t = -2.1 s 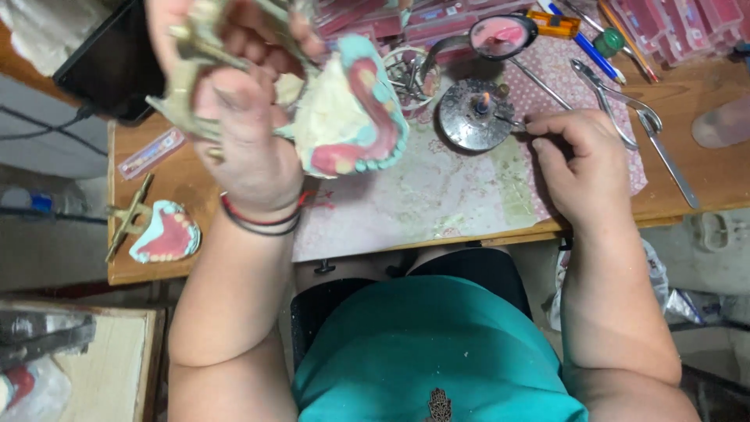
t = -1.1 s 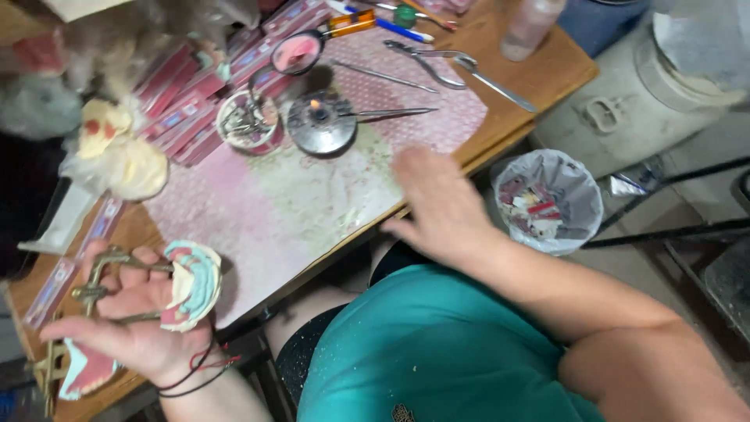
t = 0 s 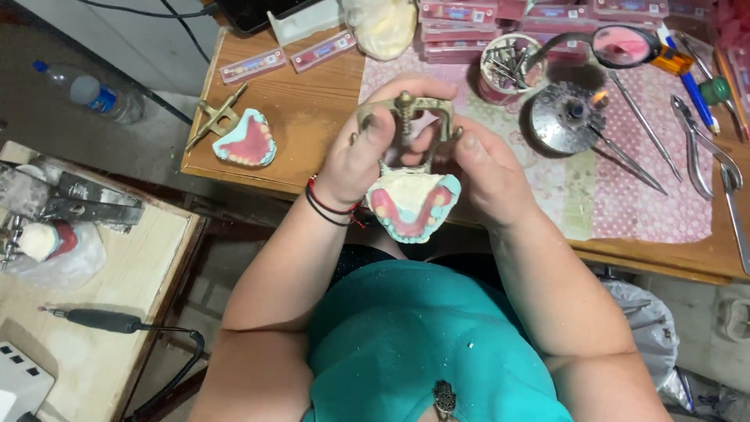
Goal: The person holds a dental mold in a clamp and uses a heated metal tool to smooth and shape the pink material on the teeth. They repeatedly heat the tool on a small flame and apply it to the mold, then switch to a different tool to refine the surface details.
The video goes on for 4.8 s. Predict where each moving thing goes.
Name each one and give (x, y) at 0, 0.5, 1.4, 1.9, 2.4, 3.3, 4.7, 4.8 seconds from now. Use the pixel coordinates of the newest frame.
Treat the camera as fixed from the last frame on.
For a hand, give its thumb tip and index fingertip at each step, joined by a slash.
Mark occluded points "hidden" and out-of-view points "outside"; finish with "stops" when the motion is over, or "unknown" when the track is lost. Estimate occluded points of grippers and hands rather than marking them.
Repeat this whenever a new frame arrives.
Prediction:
lower dental mold on brass articulator frame: (412, 191) (430, 194) (435, 175) (435, 163) (438, 164) (416, 177) (455, 216) (459, 214)
upper dental mold on brass hinge arm: (243, 138) (243, 138) (243, 138) (178, 181) (131, 196) (51, 341) (418, 96) (425, 96)
left hand: (383, 116)/(450, 96) (424, 154)/(473, 117) (288, 156)/(217, 140) (214, 200)/(136, 135) (189, 182)/(188, 167) (122, 293)/(55, 300) (457, 129)/(457, 92) (443, 120)/(468, 95)
right hand: (457, 137)/(416, 147) (498, 145)/(459, 164) (509, 119)/(475, 124) (496, 115)/(470, 119) (490, 111)/(470, 107) (195, 272)/(158, 251) (506, 126)/(452, 153) (528, 121)/(448, 151)

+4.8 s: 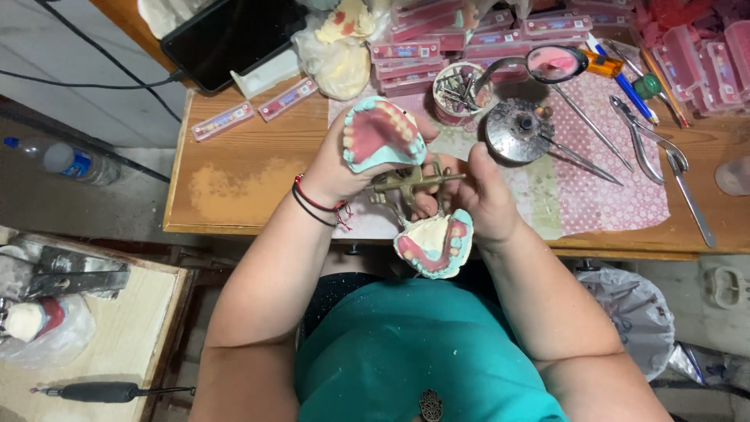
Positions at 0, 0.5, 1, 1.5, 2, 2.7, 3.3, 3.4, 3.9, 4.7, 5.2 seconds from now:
lower dental mold on brass articulator frame: (432, 237) (430, 235) (436, 227) (428, 198) (442, 186) (434, 198) (432, 208) stops
upper dental mold on brass hinge arm: (382, 138) (389, 145) (379, 161) (392, 174) (410, 170) (407, 174) (411, 181) stops
translucent plastic torch bottle: (736, 176) (736, 176) (736, 176) (736, 176) (736, 176) (736, 176) outside (744, 175) (467, 218) (478, 212) (687, 172)
left hand: (401, 158)/(418, 135) (416, 181)/(424, 134) (426, 169)/(420, 150) (409, 145)/(411, 133) (409, 143)/(427, 120) (422, 215)/(412, 135) (417, 227)/(410, 153) (410, 220)/(412, 150) (418, 211)/(422, 144) (430, 221)/(420, 155) (420, 236)/(407, 156)
right hand: (481, 144)/(415, 179) (473, 164)/(420, 181) (466, 149)/(417, 169) (438, 227)/(422, 164) (440, 221)/(435, 152) (435, 234)/(453, 156) (738, 166)/outside (697, 175)/outside (450, 249)/(473, 190) (465, 233)/(490, 187) (678, 185)/(738, 162)

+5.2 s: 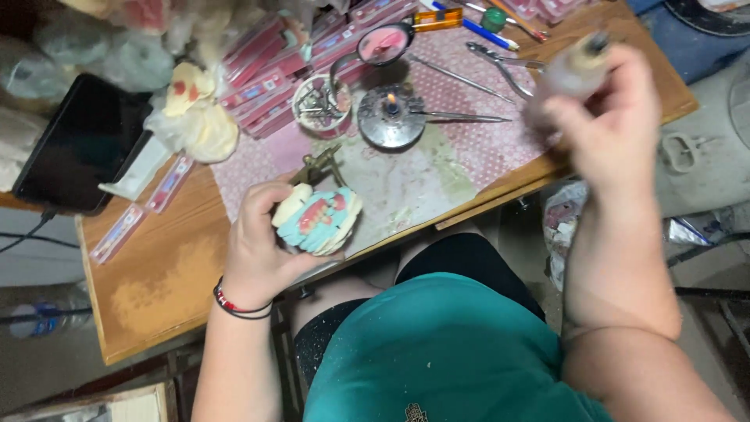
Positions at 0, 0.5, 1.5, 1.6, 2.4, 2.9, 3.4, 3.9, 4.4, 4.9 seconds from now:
translucent plastic torch bottle: (570, 77) (612, 69) stops
long double-ended metal wax carver: (461, 79) (461, 79) (493, 60) (491, 45) (402, 172) (400, 172) (402, 176) (405, 164) (400, 161) (426, 125)
left hand: (341, 258)/(287, 192) (338, 259)/(279, 192) (344, 257)/(295, 176) stops
right hand: (548, 102)/(588, 57) (653, 52)/(717, 28) (503, 86)/(498, 62) (504, 83)/(492, 70) (332, 196)/(341, 190) (333, 198)/(339, 198) (338, 192)/(339, 193) (339, 188)/(344, 185) (335, 193)/(341, 188) (360, 168)/(371, 157)

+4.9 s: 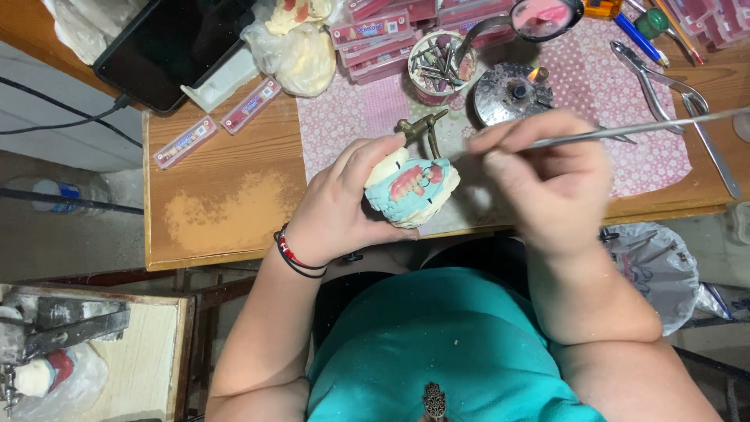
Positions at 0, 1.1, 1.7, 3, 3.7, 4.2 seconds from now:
long double-ended metal wax carver: (609, 132) hidden outside (546, 180) (553, 166) (550, 184)
right hand: (493, 156)/(512, 148) outside outside (448, 181)/(472, 179) (458, 177)/(483, 171) (453, 180)/(468, 182)

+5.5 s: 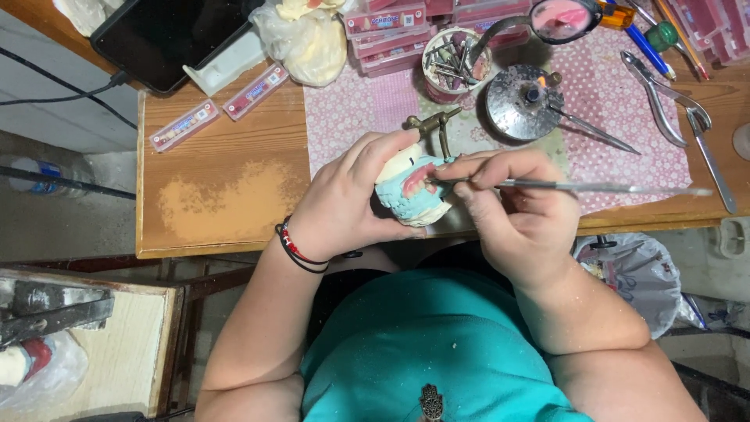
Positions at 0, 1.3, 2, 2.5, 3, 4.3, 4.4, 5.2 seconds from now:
long double-ended metal wax carver: (571, 186) (557, 205) (561, 203) (559, 208) (559, 217) (568, 182) (561, 186) (572, 177)
right hand: (465, 184)/(484, 183) (449, 200)/(466, 195) (451, 198)/(468, 196) (449, 196)/(465, 194) (461, 194)/(465, 198) (457, 188)/(478, 184) (452, 188)/(470, 186) (457, 187)/(471, 183)

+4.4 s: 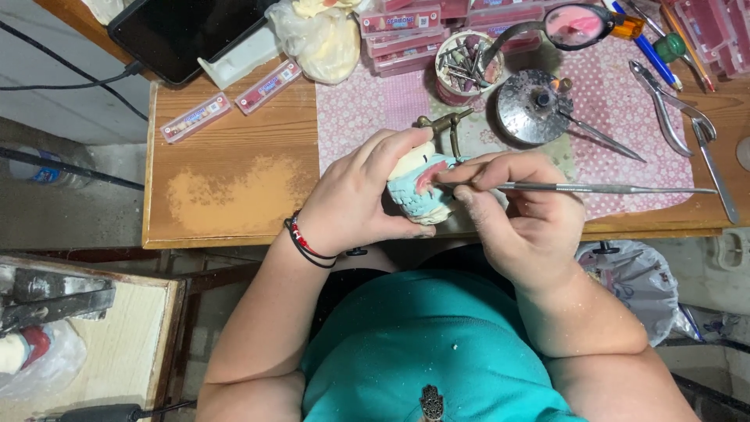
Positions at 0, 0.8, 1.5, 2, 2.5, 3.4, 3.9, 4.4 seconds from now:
lower dental mold on brass articulator frame: (429, 200) (429, 199) (438, 191) stops
long double-ended metal wax carver: (574, 188) (585, 179) (636, 17) (636, 12) (663, 125) (589, 162) (589, 157) (585, 157)
left hand: (433, 234)/(426, 135) (434, 235)/(426, 134) (434, 218)/(421, 131) stops
right hand: (465, 187)/(483, 185) (470, 186)/(484, 182) (645, 19)/(675, 10) (658, 8)/(635, 6) (560, 129)/(582, 130) (492, 168)/(512, 164) stops

